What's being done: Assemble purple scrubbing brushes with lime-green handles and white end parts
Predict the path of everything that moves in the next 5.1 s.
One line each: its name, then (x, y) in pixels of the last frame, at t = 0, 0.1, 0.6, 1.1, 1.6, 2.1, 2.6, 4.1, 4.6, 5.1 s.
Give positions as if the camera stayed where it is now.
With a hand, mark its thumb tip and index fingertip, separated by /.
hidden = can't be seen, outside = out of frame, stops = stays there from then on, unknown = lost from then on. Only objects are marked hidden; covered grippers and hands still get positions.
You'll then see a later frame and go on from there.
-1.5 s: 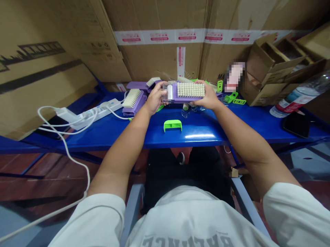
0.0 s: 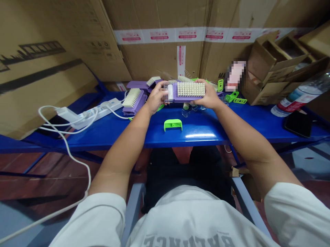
left hand: (167, 93)/(168, 84) (167, 92)/(169, 84) (168, 94)/(169, 85) (168, 94)/(170, 85) (171, 96)/(170, 86) (172, 96)/(170, 86) (172, 98)/(173, 95) stops

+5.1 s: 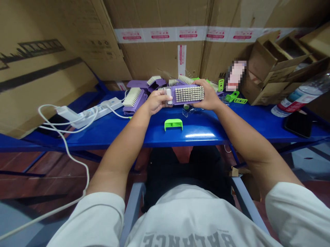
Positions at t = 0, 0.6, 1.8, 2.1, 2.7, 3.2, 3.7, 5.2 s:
purple scrubbing brush with white end part: (184, 95) (184, 95) (183, 95) (183, 96) (184, 95) (183, 96) (185, 90) (106, 77)
left hand: (173, 99)/(174, 95) (173, 99)/(174, 95) (173, 100)/(174, 95) (173, 100)/(174, 95) (173, 100)/(174, 96) (173, 100)/(174, 96) (176, 97)/(170, 84) (121, 87)/(95, 77)
right hand: (188, 108)/(189, 87) (187, 108)/(189, 87) (187, 108)/(188, 87) (187, 108)/(189, 87) (188, 108)/(189, 87) (187, 109)/(188, 87) (189, 106)/(193, 79) (194, 97)/(194, 71)

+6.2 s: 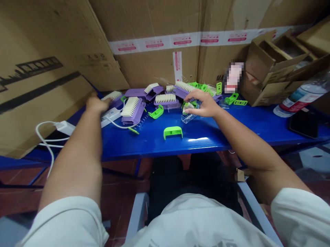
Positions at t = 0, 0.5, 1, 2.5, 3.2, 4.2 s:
purple scrubbing brush with white end part: (112, 99) (105, 105) stops
purple scrubbing brush with cream bristles: (133, 109) (133, 109) (134, 104) (128, 99) (128, 100) (136, 96)
left hand: (112, 96)/(97, 94) (137, 100)/(123, 93) (142, 110)/(130, 94) (135, 96)/(120, 87) (138, 96)/(125, 91) (143, 107)/(134, 88)
right hand: (183, 113)/(183, 104) (184, 110)/(181, 105) (183, 113)/(179, 107) (167, 133)/(166, 126) (173, 130)/(168, 125) unknown

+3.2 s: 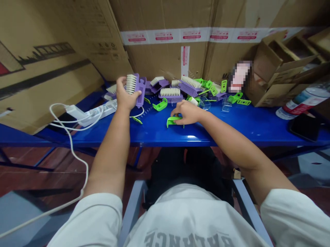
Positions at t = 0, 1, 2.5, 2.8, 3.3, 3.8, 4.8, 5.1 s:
purple scrubbing brush with cream bristles: (135, 89) (143, 86) (161, 84) (164, 86) (166, 88) (166, 89) (168, 91) (169, 91)
lime-green U-shaped handle: (175, 121) hidden (190, 90) stops
left hand: (144, 87)/(132, 82) (148, 99)/(141, 78) (168, 95)/(159, 78) (165, 97)/(164, 78) (164, 99)/(165, 80) (165, 100)/(166, 80) (167, 102)/(170, 82) (167, 101)/(170, 82)

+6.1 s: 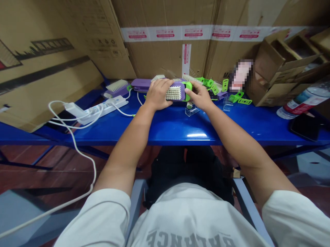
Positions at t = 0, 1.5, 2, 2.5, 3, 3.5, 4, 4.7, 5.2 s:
right hand: (183, 89)/(181, 85) (182, 91)/(182, 89) (182, 91)/(181, 88) (182, 93)/(180, 88) (178, 104)/(180, 83) stops

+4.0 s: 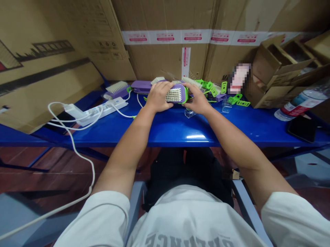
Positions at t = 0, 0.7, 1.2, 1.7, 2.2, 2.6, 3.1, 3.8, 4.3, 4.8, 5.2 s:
right hand: (181, 106)/(178, 85) (180, 106)/(178, 85) (180, 106)/(179, 85) (179, 104)/(181, 82) (178, 104)/(181, 83) (179, 105)/(181, 83) (179, 105)/(181, 83) (178, 104)/(180, 83) (183, 97)/(183, 85) stops

